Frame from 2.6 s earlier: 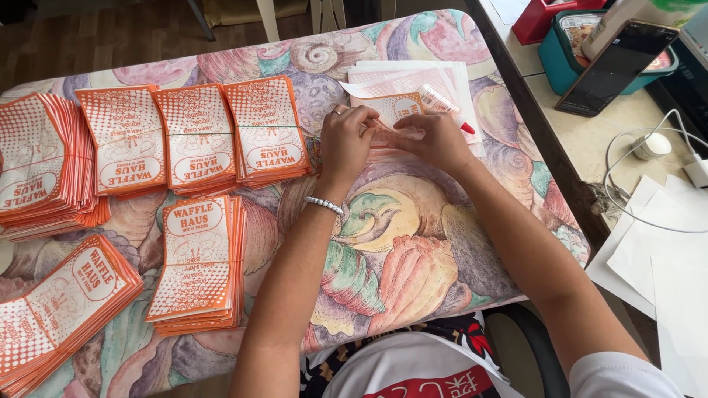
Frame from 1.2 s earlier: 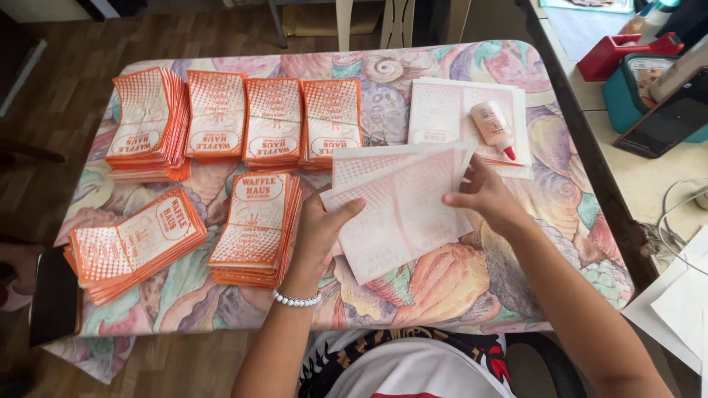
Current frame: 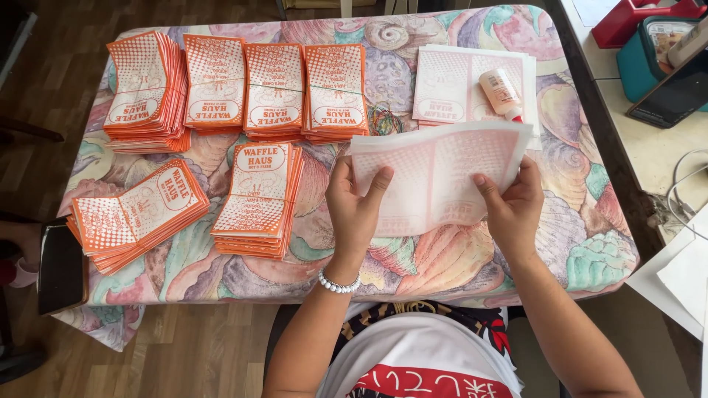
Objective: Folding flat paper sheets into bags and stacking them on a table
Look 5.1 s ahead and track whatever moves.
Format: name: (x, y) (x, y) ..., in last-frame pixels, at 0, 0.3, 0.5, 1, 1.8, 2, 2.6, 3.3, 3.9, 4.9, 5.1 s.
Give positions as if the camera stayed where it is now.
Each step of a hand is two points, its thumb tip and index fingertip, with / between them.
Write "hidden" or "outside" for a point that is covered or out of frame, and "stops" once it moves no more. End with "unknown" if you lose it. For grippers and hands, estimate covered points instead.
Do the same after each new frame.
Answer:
orange-printed Waffle Haus paper sheets: (434, 179) (431, 174) (425, 141) (429, 150) (426, 159) (428, 158) (420, 159) (423, 158) (433, 172) (432, 187) (419, 194)
left hand: (392, 164)/(372, 163) (387, 157)/(372, 164) (372, 139)/(362, 140) (360, 150)/(362, 145) (354, 156)/(359, 152) (353, 158)/(359, 151) (366, 157)/(362, 161) (367, 157)/(367, 151) (372, 174)/(370, 175) (362, 186)/(369, 198) (351, 186)/(356, 199)
right hand: (484, 174)/(507, 155) (478, 171)/(494, 159) (464, 140)/(479, 129) (474, 159)/(490, 141) (467, 169)/(483, 150) (468, 168)/(482, 154) (461, 174)/(471, 168) (475, 151)/(485, 148) (480, 171)/(493, 174) (450, 144)/(449, 145) (420, 185)/(444, 123)

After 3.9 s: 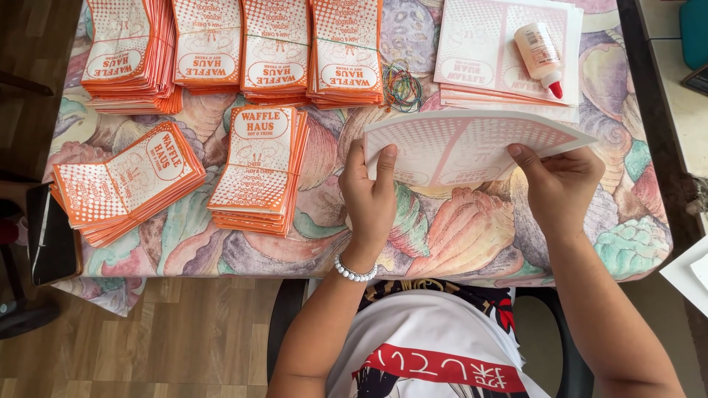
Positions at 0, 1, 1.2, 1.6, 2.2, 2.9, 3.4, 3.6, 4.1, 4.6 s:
orange-printed Waffle Haus paper sheets: (459, 146) (461, 167) (444, 174) (440, 155) (448, 196) (443, 220) stops
left hand: (389, 147)/(387, 149) (378, 161)/(385, 175) (365, 161)/(370, 176) (361, 162)/(369, 162) (369, 193)/(378, 202) (375, 169)/(382, 167) (375, 171)/(391, 168) (376, 180)/(393, 175) (374, 182)/(370, 192) (376, 183)/(370, 196)
right hand: (512, 146)/(526, 150) (488, 117)/(486, 117) (447, 164)/(483, 90) (490, 142)/(489, 115) (507, 131)/(500, 136) (459, 153)/(456, 149) (463, 160)/(461, 164) (466, 165)/(473, 173) (456, 177)/(435, 169) (454, 173)/(431, 168)

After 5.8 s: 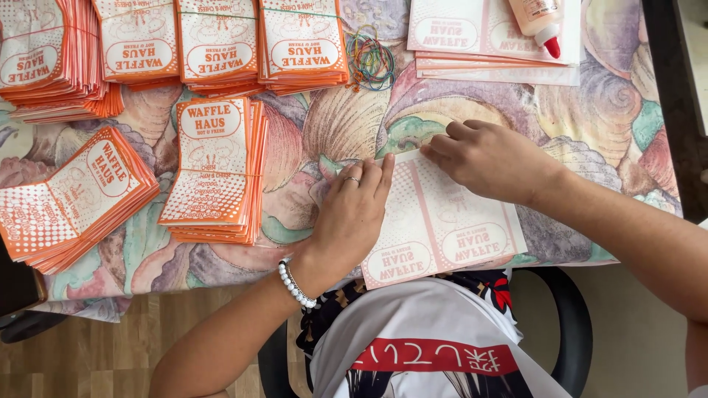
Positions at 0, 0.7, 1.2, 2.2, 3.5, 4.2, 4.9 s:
orange-printed Waffle Haus paper sheets: (427, 217) (426, 217) (428, 214) (429, 211) (412, 210) stops
left hand: (377, 194)/(388, 156) (382, 197)/(404, 153) (381, 191)/(412, 152) (453, 133)/(449, 129) (351, 182)/(345, 153) (353, 181)/(342, 146) (350, 182)/(348, 139)
right hand: (440, 160)/(441, 156) (478, 147)/(480, 150) (502, 147)/(485, 135) (520, 134)/(490, 140) (354, 138)/(354, 132) (377, 148)/(380, 150) (376, 148)/(380, 149)

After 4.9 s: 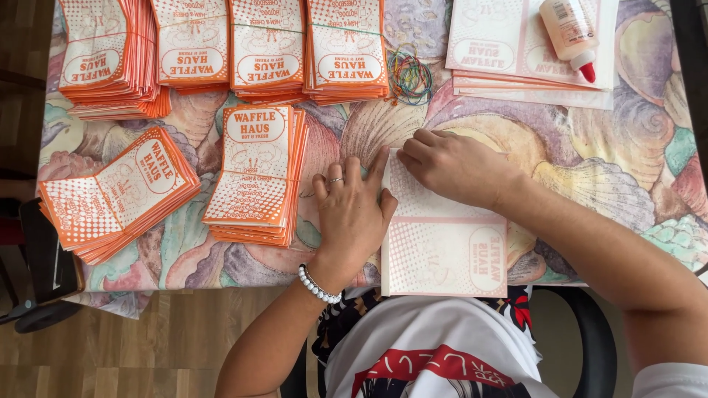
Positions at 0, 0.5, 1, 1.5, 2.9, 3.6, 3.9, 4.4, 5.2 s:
orange-printed Waffle Haus paper sheets: (445, 219) (443, 221) (445, 221) (444, 222) (447, 220) (446, 219) (445, 220) (447, 222) (482, 193)
left hand: (385, 192)/(385, 150) (385, 192)/(385, 148) (384, 189)/(384, 149) (408, 183)/(420, 142) (423, 184)/(441, 148) (425, 185)/(444, 148) (424, 183)/(444, 150) (426, 167)/(417, 148) (407, 206)/(412, 183)
right hand: (413, 160)/(417, 161) (413, 157)/(415, 156) (436, 153)/(437, 159) (449, 157)/(452, 159) (493, 156)/(492, 160) (528, 144)/(485, 128) (512, 161)/(479, 150) (526, 175)/(538, 125) (520, 167)/(557, 120)

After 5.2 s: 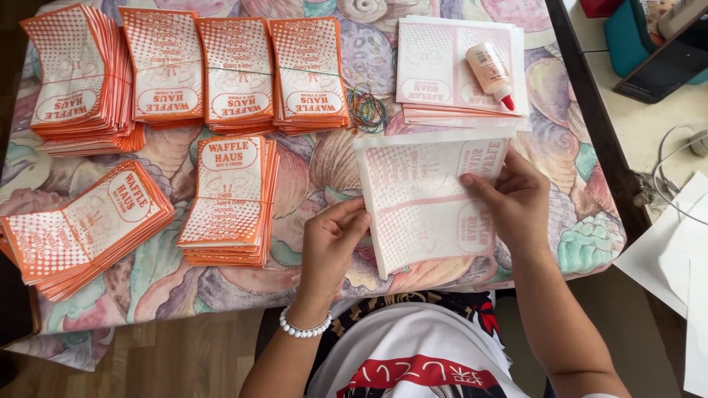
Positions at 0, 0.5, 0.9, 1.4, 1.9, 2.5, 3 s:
orange-printed Waffle Haus paper sheets: (434, 201) (433, 226) (407, 225) (390, 189) (398, 207) (395, 212) (397, 256)
left hand: (371, 216)/(374, 197) (365, 212)/(369, 203) (355, 186)/(369, 195) (348, 198)/(330, 171) (371, 198)/(352, 170) (383, 221)/(369, 182) (389, 234)/(386, 225)
right hand: (462, 178)/(485, 139) (466, 198)/(470, 168) (430, 210)/(403, 123) (401, 189)/(410, 117) (430, 203)/(444, 163) (410, 226)/(409, 228) (431, 284)/(424, 267)

